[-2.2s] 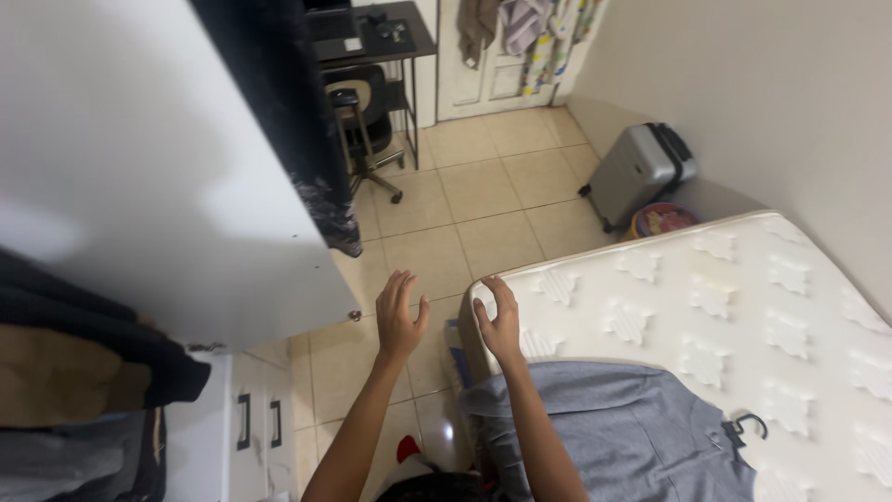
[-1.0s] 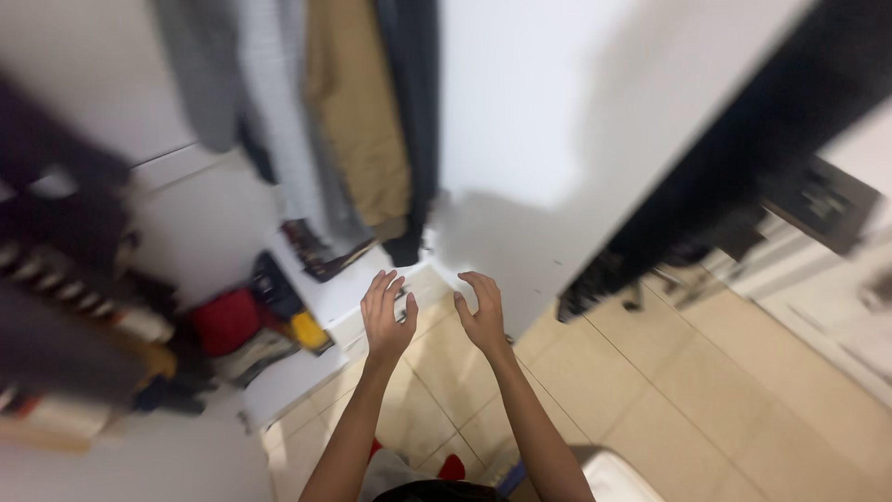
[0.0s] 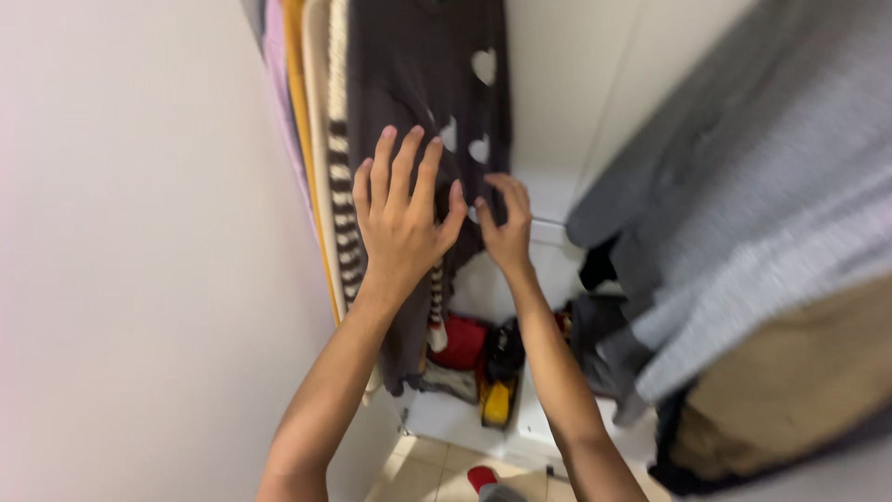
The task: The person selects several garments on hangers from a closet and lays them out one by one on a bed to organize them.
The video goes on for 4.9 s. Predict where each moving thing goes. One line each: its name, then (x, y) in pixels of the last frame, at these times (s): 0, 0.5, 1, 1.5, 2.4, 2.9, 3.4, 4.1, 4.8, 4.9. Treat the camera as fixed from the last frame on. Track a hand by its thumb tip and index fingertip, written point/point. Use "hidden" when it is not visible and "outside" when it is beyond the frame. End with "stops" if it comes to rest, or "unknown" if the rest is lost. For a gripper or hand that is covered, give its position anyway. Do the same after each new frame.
dark heart-pattern sweater on green hanger: (439, 112) (439, 112) (439, 112) (448, 88) (440, 223) (399, 483) outside outside outside outside
left hand: (450, 183)/(436, 144) outside outside outside (359, 221)/(320, 227) outside outside outside unknown
right hand: (481, 199)/(488, 178) outside outside outside (473, 98)/(488, 91) (374, 435)/(380, 417) outside outside outside outside

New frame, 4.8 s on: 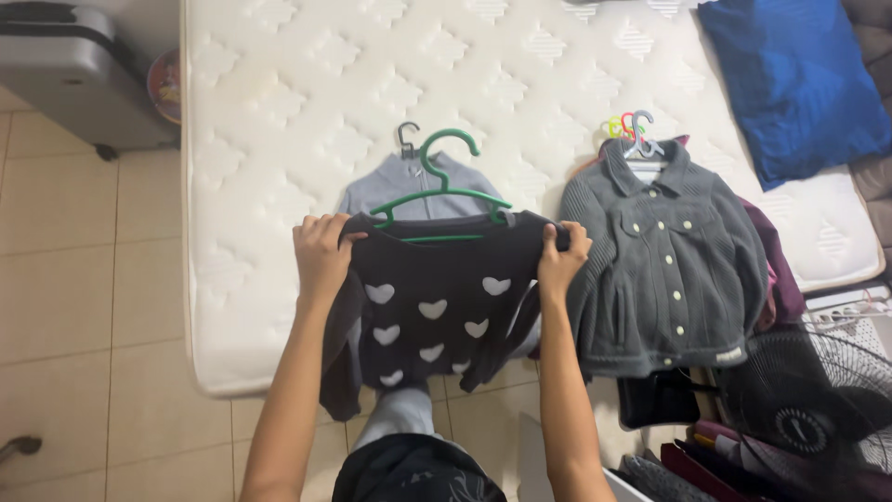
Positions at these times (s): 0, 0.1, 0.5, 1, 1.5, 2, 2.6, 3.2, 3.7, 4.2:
dark heart-pattern sweater on green hanger: (435, 300) (432, 291) (434, 279) (428, 253) (414, 249) stops
left hand: (361, 230)/(348, 219) (366, 214)/(354, 200) (378, 205)/(365, 196) (374, 198)/(353, 183) (423, 202)/(417, 190) (501, 271)/(502, 255) outside outside outside unknown
right hand: (547, 224)/(558, 226) (534, 205)/(544, 208) (508, 193)/(517, 200) (489, 200)/(510, 197) (472, 235)/(480, 224) (532, 301)/(541, 296) outside outside outside unknown

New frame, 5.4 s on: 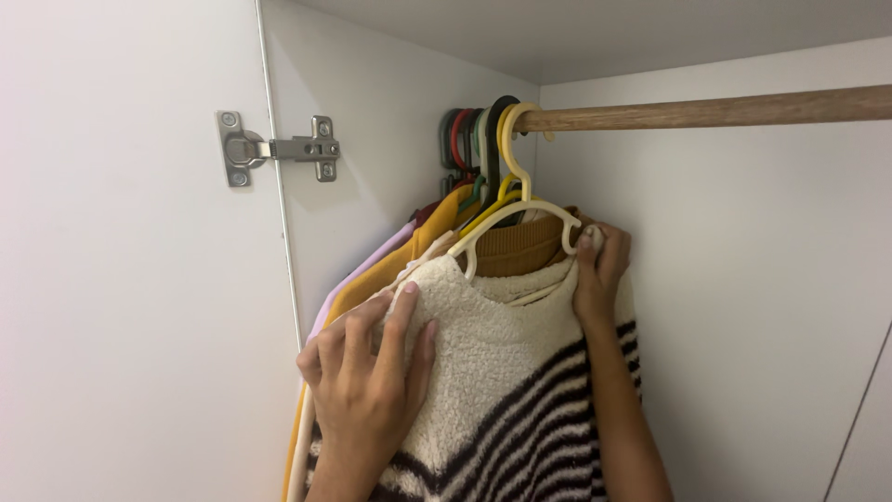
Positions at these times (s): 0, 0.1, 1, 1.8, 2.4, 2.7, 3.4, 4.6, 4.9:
cream striped sweater on pale hanger: (495, 390) (494, 385) (482, 421) outside hidden hidden hidden hidden hidden
left hand: (427, 323)/(405, 286) (423, 321)/(404, 285) (393, 348)/(364, 315) unknown
right hand: (586, 233)/(588, 228) (585, 224)/(581, 231) (633, 248)/(626, 261) outside unknown

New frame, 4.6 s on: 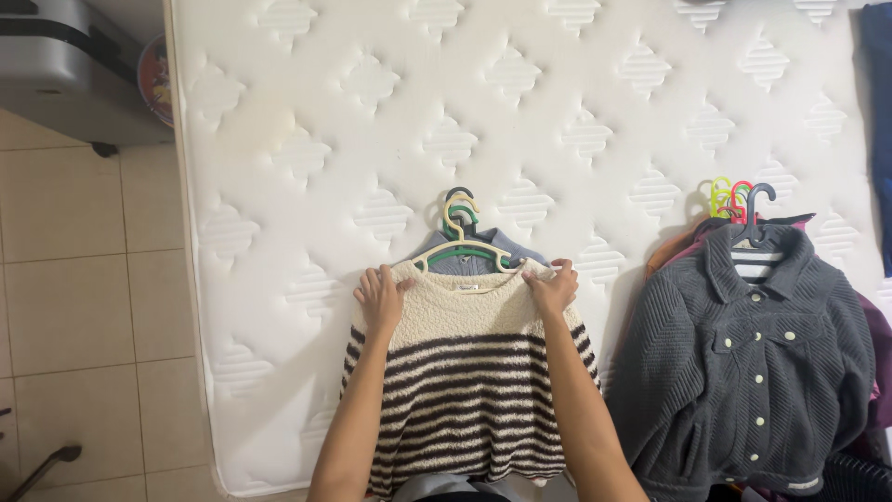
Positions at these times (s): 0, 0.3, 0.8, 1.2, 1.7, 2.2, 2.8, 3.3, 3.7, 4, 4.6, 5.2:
cream striped sweater on pale hanger: (467, 376) (467, 374) (446, 324) stops
left hand: (414, 280)/(386, 276) (414, 278)/(391, 267) (498, 317)/(493, 298) (604, 434)/(612, 427) outside outside outside outside unknown
right hand: (524, 274)/(554, 265) (524, 275)/(554, 268) (534, 330)/(568, 320) (635, 472)/(678, 489) outside outside outside outside unknown

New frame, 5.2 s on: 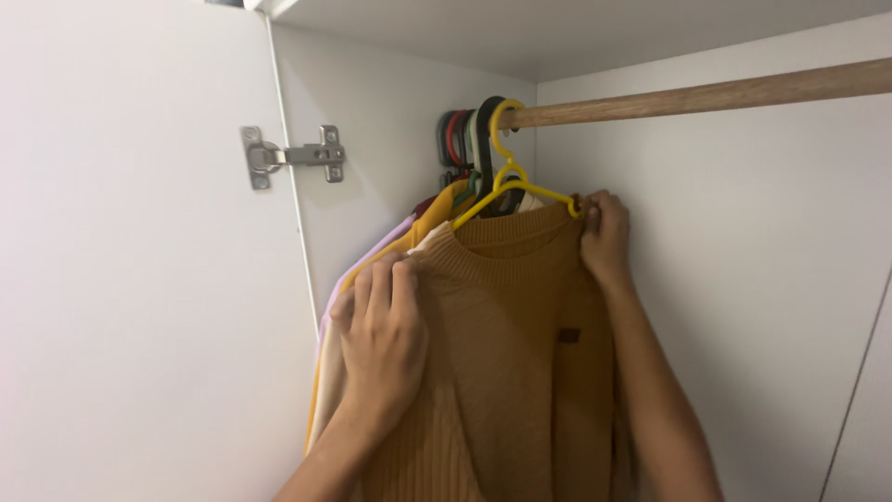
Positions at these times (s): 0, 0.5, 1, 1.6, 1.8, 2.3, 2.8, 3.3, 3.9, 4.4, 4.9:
brown knit sweater on yellow hanger: (502, 363) (496, 400) outside outside hidden hidden hidden hidden hidden hidden hidden
left hand: (401, 290)/(412, 261) (368, 351)/(354, 339) outside unknown
right hand: (594, 206)/(587, 205) (626, 253)/(615, 254) outside outside outside unknown

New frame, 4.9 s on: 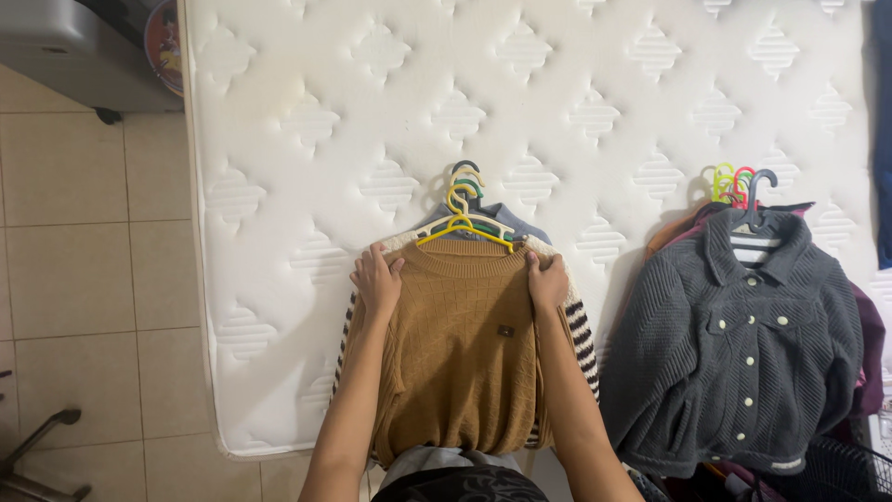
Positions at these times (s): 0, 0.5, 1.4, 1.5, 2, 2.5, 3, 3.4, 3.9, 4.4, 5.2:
left hand: (400, 260)/(383, 248) (452, 284)/(437, 265) outside outside outside outside outside unknown
right hand: (530, 254)/(547, 265) (500, 297)/(527, 278) outside outside outside outside outside outside unknown

